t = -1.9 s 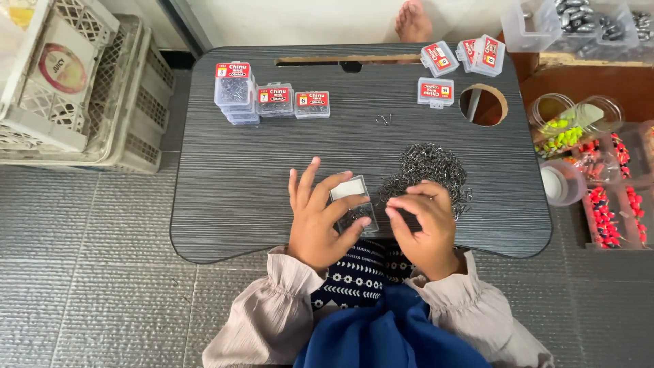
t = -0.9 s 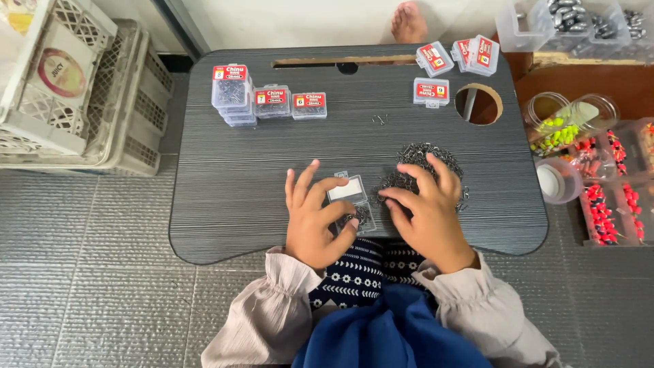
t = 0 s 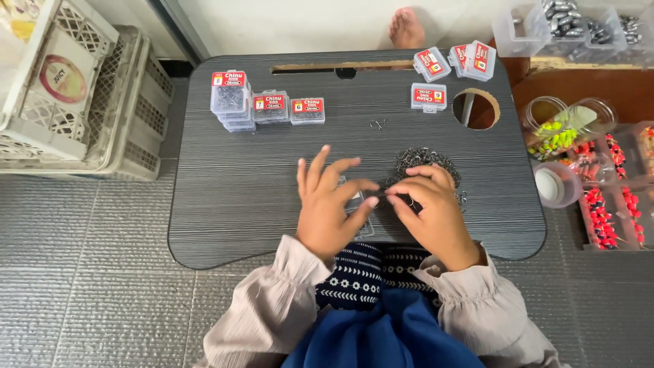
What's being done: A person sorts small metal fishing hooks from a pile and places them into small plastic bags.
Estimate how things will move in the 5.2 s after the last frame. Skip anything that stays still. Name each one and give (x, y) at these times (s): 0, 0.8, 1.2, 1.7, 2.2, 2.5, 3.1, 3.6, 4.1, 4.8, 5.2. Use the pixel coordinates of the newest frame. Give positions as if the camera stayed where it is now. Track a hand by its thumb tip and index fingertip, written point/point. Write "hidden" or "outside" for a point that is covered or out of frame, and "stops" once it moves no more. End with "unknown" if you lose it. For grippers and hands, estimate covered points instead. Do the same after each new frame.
small metal fishing hooks: (385, 193) (400, 194) (403, 189) (353, 207) (356, 203) (365, 196) (363, 203) (361, 203) (356, 210) (383, 205) (360, 211)
left hand: (373, 199)/(374, 191) (395, 192)/(393, 191) (368, 189)/(369, 190) (350, 196)/(352, 200) (353, 196)/(353, 198) (349, 208)/(348, 210) (353, 216)/(346, 217) (349, 219)/(349, 208) (357, 216)/(351, 212) stops
right hand: (389, 198)/(389, 194) (402, 201)/(404, 190) (405, 191)/(408, 184) (351, 215)/(361, 203) (359, 208)/(360, 205) (370, 198)/(368, 193) (368, 203)/(365, 197) (368, 204)/(363, 199) (362, 212)/(358, 207) (389, 202)/(383, 198) (367, 212)/(363, 206)

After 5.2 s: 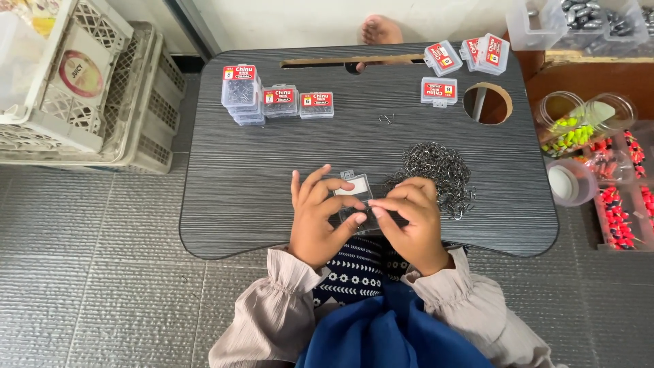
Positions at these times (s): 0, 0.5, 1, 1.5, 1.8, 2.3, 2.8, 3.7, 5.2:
small metal fishing hook: hidden hidden hidden (389, 200) (358, 221) hidden hidden hidden hidden
small metal fishing hooks: hidden hidden hidden hidden hidden hidden hidden (387, 188) (357, 199)
left hand: (367, 216)/(361, 210) (368, 217)/(362, 216) (358, 219)/(361, 214) (358, 216)/(360, 212) (335, 202)/(352, 208) (328, 202)/(350, 208) (327, 202)/(349, 206) (331, 202)/(350, 207) (356, 206)/(353, 205)
right hand: (375, 207)/(371, 202) (407, 191)/(402, 184) (385, 203)/(386, 198) (388, 204)/(392, 201) (359, 225)/(363, 217) (385, 202)/(385, 196) (388, 199)/(390, 193) (392, 193)/(393, 186) (362, 203)/(360, 196)

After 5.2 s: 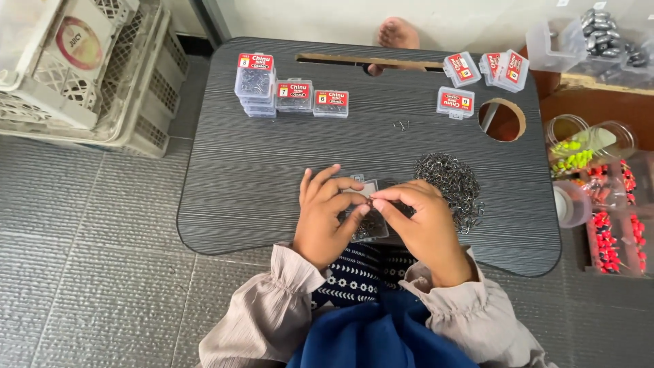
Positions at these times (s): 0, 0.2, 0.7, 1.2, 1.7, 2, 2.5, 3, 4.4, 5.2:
small metal fishing hooks: (370, 200) (369, 205) (373, 207) (387, 202) hidden hidden hidden hidden hidden hidden
small metal fishing hook: hidden hidden hidden hidden hidden hidden (407, 188) (380, 202) hidden hidden
small metal fishing hook: hidden hidden hidden hidden hidden hidden hidden hidden (392, 202) (388, 222)
left hand: (369, 207)/(366, 206) (364, 198)/(362, 199) (369, 205)/(364, 203) (364, 202)/(362, 185) (359, 201)/(360, 187) (362, 201)/(362, 189) (364, 202)/(364, 192) (365, 202)/(366, 196) (354, 232)/(352, 231) (399, 180)/(399, 177)
right hand: (376, 204)/(373, 197) (378, 213)/(374, 206) (379, 213)/(378, 206) (397, 204)/(394, 202) (414, 199)/(410, 191) (403, 201)/(407, 195) (410, 193)/(408, 190) (385, 208)/(383, 203) (392, 206)/(397, 205) (390, 227)/(395, 222)

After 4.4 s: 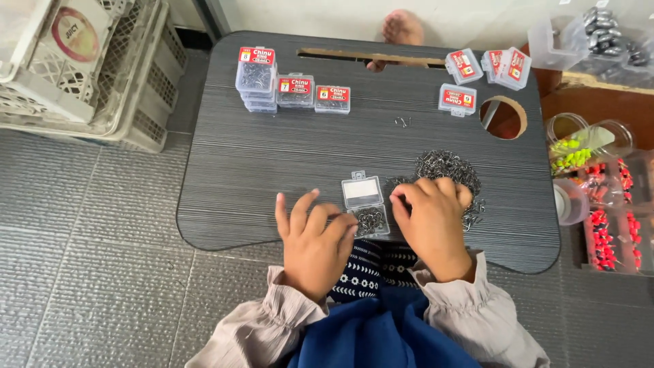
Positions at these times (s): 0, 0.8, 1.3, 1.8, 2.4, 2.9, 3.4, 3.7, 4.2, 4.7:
small metal fishing hook: (391, 195) (387, 215) hidden hidden hidden hidden hidden hidden hidden hidden
small metal fishing hook: hidden hidden hidden hidden hidden (400, 176) (417, 175) hidden hidden hidden
small metal fishing hook: hidden hidden hidden hidden hidden hidden hidden hidden (397, 177) (382, 208)
left hand: (354, 224)/(352, 223) (399, 174)/(399, 170) (401, 175)/(400, 172) (407, 177)/(405, 174) (392, 165)/(393, 164) (390, 171)/(390, 168) stops
right hand: (392, 199)/(397, 198) (390, 220)/(394, 215) (415, 178)/(416, 170) (413, 180)/(416, 176) (400, 199)/(398, 193) (404, 181)/(406, 175) (422, 183)/(421, 176) (394, 207)/(393, 196) (400, 181)/(399, 176) (389, 213)/(386, 206)

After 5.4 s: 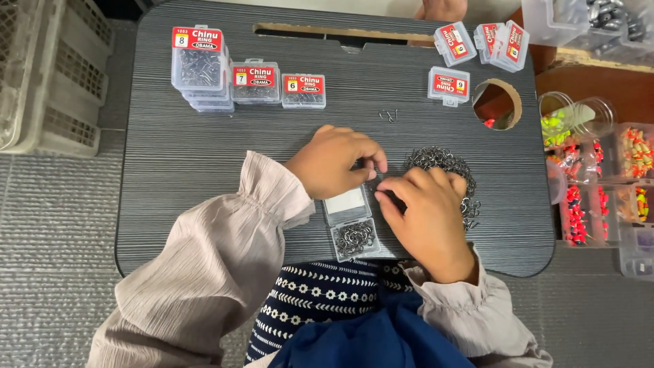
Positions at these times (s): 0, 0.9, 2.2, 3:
small metal fishing hook: (376, 190) (388, 180) (382, 184) hidden
right hand: (379, 195)/(381, 189) (396, 187)/(394, 181) (386, 187)/(389, 182) (396, 199)/(398, 189)

